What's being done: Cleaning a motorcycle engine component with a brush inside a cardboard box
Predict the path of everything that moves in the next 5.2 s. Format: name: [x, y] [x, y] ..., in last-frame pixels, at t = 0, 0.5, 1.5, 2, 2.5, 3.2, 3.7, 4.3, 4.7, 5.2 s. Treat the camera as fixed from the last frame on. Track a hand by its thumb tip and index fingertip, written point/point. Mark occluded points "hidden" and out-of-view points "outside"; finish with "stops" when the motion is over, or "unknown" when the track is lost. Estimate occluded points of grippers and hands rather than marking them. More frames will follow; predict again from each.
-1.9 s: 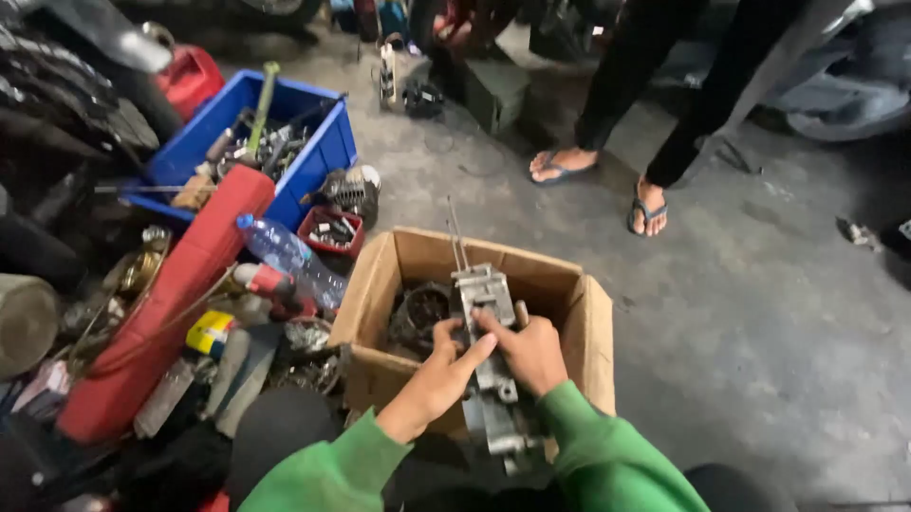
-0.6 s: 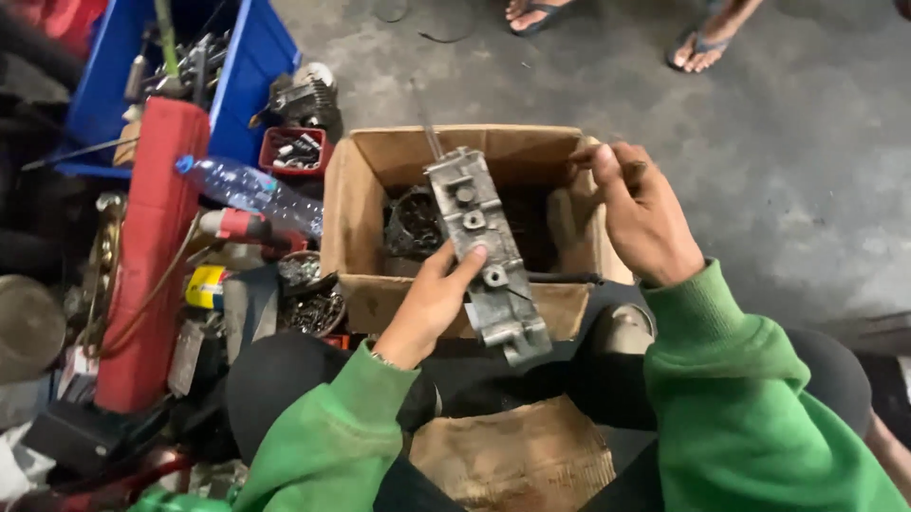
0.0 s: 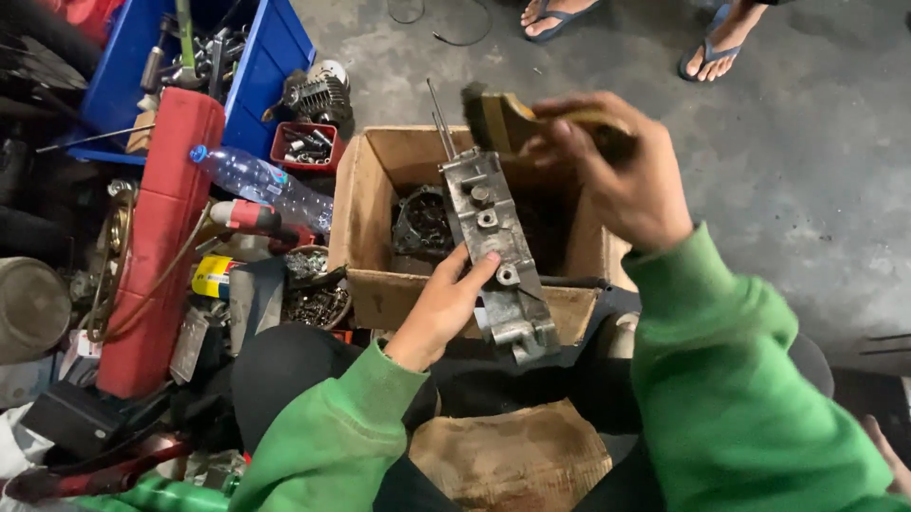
wooden-handled paintbrush: [544, 128] [575, 141] [594, 171] [597, 208] [594, 197] [559, 127] [507, 131] [536, 129] [529, 135] [558, 142]
left hand: [495, 251]/[493, 235] [493, 255]/[474, 239] [481, 240]/[463, 238] [468, 214]/[479, 229] [486, 240]/[479, 230] [507, 234]/[468, 223] [510, 247]/[502, 253] [490, 246]/[467, 227] [491, 248]/[494, 233] [497, 242]/[459, 228]
right hand: [554, 126]/[534, 113] [597, 83]/[592, 120] [635, 96]/[599, 155] [631, 108]/[617, 191] [633, 117]/[596, 187] [581, 116]/[569, 113] [534, 107]/[514, 114] [579, 110]/[562, 101] [560, 108]/[551, 110] [593, 134]/[573, 122]

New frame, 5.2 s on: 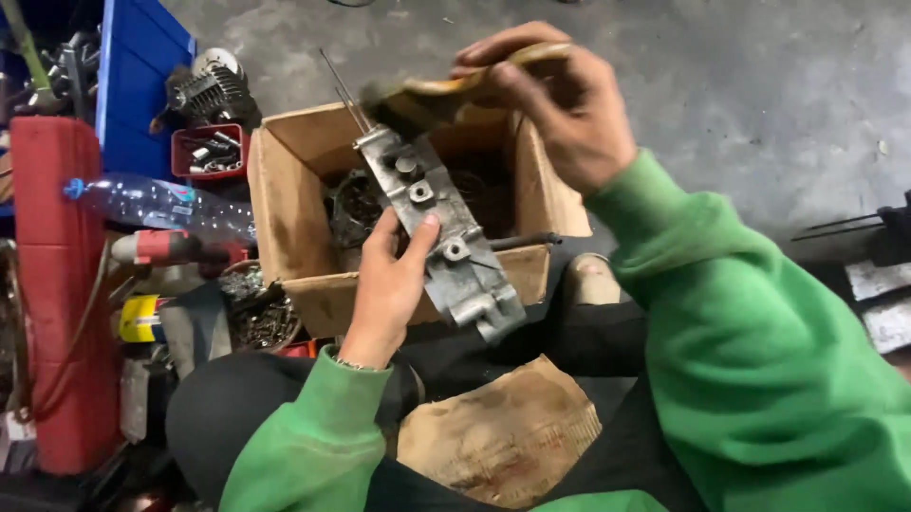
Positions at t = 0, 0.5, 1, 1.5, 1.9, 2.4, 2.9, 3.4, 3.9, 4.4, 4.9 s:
wooden-handled paintbrush: [464, 88] [451, 64] [453, 82] [422, 79] [422, 53] [409, 95] [439, 48] [436, 61] [412, 79] [391, 114] [387, 110]
left hand: [430, 218]/[390, 209] [435, 213]/[418, 205] [436, 224]/[426, 198] [447, 224]/[436, 203] [439, 221]/[410, 213] [430, 224]/[400, 216] [435, 221]/[407, 212] [430, 223]/[404, 215] [437, 217]/[404, 213] [440, 217]/[408, 211] [433, 225]/[401, 217]
right hand: [500, 70]/[476, 61] [494, 45]/[481, 47] [487, 46]/[468, 50] [441, 62]/[430, 62] [432, 58]/[426, 52] [442, 75]/[433, 69] [475, 13]/[468, 15] [466, 34]/[460, 48] [428, 65]/[422, 58] [410, 99]/[407, 109] [406, 101]/[411, 119]

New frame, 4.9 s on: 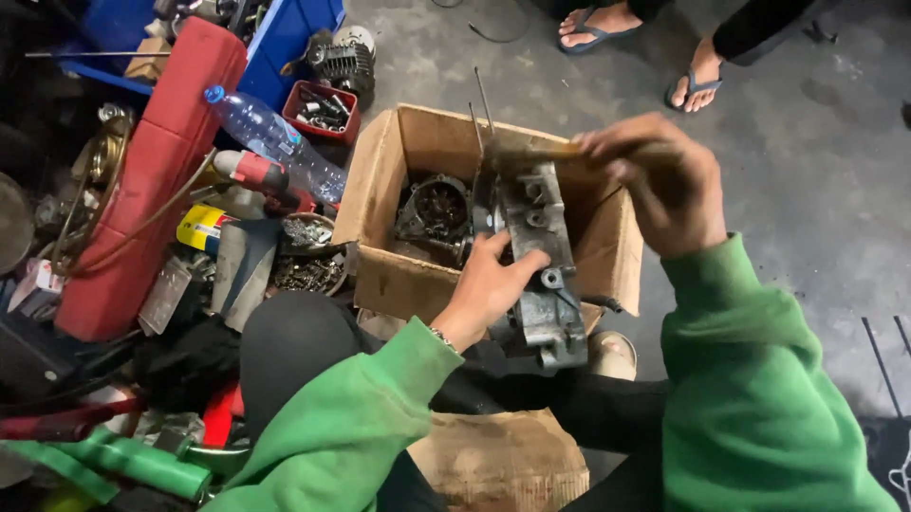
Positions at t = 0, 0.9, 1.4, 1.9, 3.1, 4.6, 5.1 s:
wooden-handled paintbrush: [575, 149] [579, 176] [592, 151] [576, 166] [600, 166] [574, 160] [597, 136]
left hand: [545, 253]/[501, 236] [570, 313]/[508, 275] [557, 306]/[513, 277] [545, 303]/[503, 276] [560, 308]/[506, 258] [592, 305]/[513, 260] [581, 286]/[514, 261]
right hand: [598, 149]/[589, 163] [575, 186]/[582, 195] [597, 162]/[602, 180] [583, 182]/[580, 186] [617, 181]/[611, 165] [602, 160]/[582, 146] [618, 128]/[610, 127]

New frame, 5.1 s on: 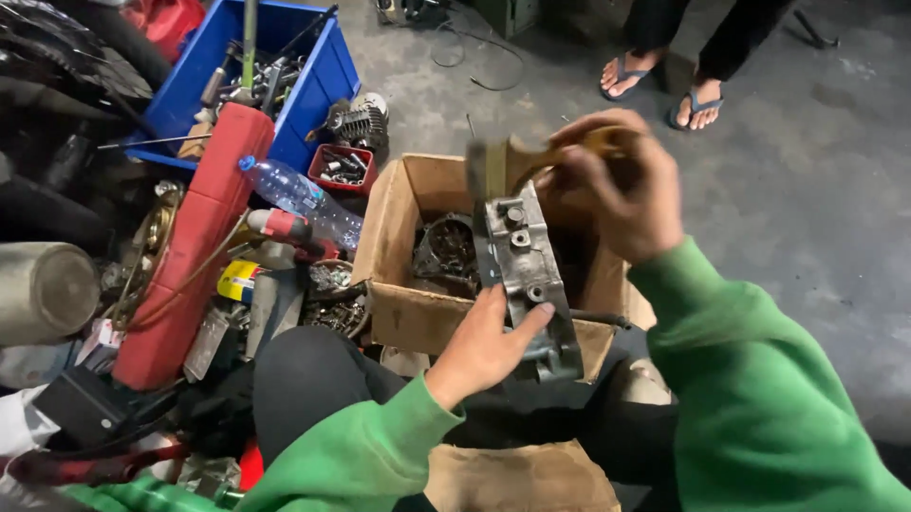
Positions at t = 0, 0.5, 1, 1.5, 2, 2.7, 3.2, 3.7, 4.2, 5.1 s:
wooden-handled paintbrush: [549, 156] [538, 168] [612, 177] [615, 178] [592, 170] [579, 169] [600, 163] [647, 201] [609, 195] [591, 219]
left hand: [561, 297]/[506, 282] [555, 317]/[521, 333] [548, 321]/[504, 320] [550, 325]/[516, 339] [547, 324]/[503, 344] [544, 324]/[502, 343] [544, 325]/[503, 279] [532, 310]/[501, 275] stops
right hand: [565, 147]/[561, 147] [524, 155]/[559, 165] [628, 123]/[628, 136] [640, 124]/[643, 138] [618, 138]/[621, 142] [594, 149]/[592, 163] [641, 139]/[620, 146] [687, 123]/[667, 151] [642, 133]/[635, 153] [605, 167]/[596, 194]

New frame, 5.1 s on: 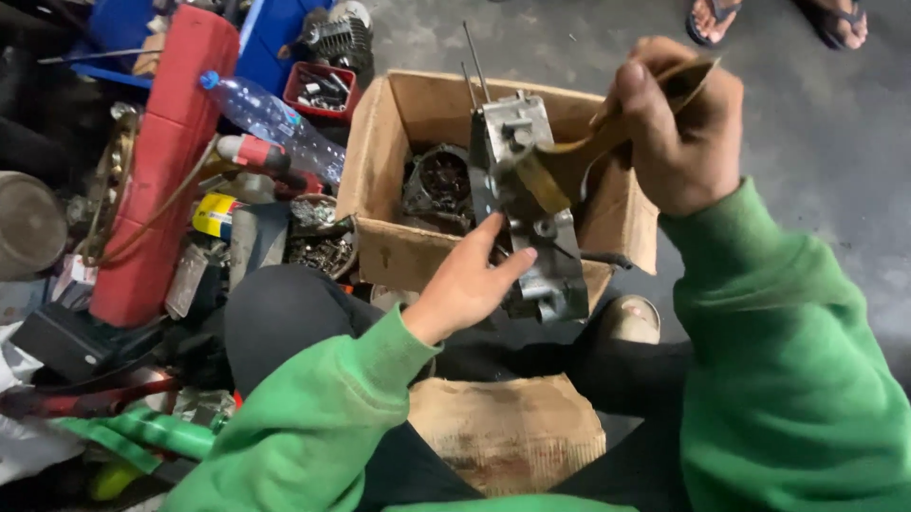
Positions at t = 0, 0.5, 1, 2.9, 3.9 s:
silver engine crankcase with studs: [530, 208] [527, 202] [523, 203] [551, 208] [548, 205]
wooden-handled paintbrush: [604, 139] [659, 112] [649, 114] [666, 120] [667, 101]
right hand: [628, 70]/[612, 108] [736, 25]/[668, 91] [653, 52]/[658, 78] [696, 42]/[678, 95] [693, 40]/[686, 58]

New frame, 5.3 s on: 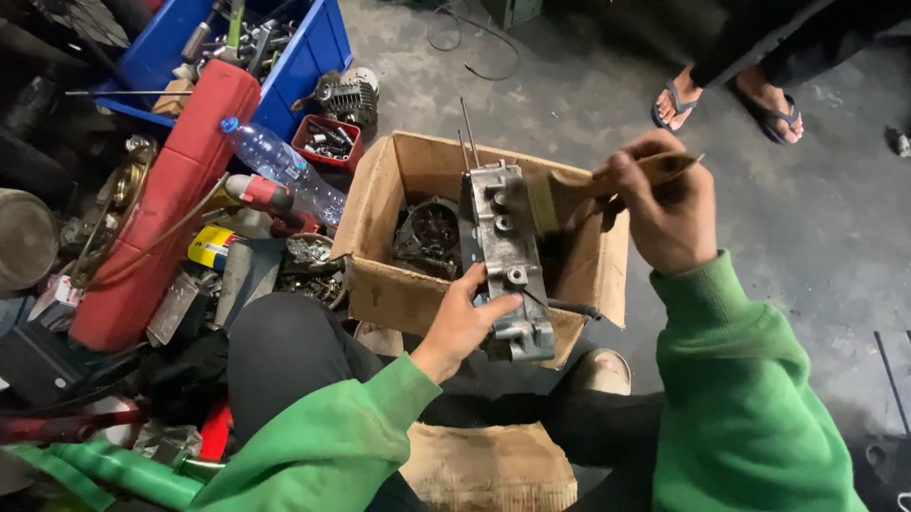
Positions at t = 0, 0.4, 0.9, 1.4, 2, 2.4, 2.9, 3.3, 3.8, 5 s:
wooden-handled paintbrush: [598, 185] [605, 207] [604, 212] [606, 205] [603, 206] [615, 211] [621, 217] [614, 194] [607, 193] [603, 207]
left hand: [529, 296]/[505, 259] [529, 296]/[493, 260] [535, 292]/[502, 257] [530, 306]/[479, 278] [541, 364]/[517, 291] [505, 356]/[500, 282] [495, 352]/[490, 347] [500, 349]/[502, 337] [523, 326]/[486, 350] [518, 321]/[495, 348]
right hand: [620, 148]/[616, 171] [629, 149]/[615, 183] [632, 147]/[614, 184] [633, 141]/[615, 181] [632, 149]/[614, 186] [633, 150]/[617, 192] [639, 148]/[622, 195] [641, 140]/[628, 176] [636, 147]/[619, 183] [625, 168]/[604, 195]

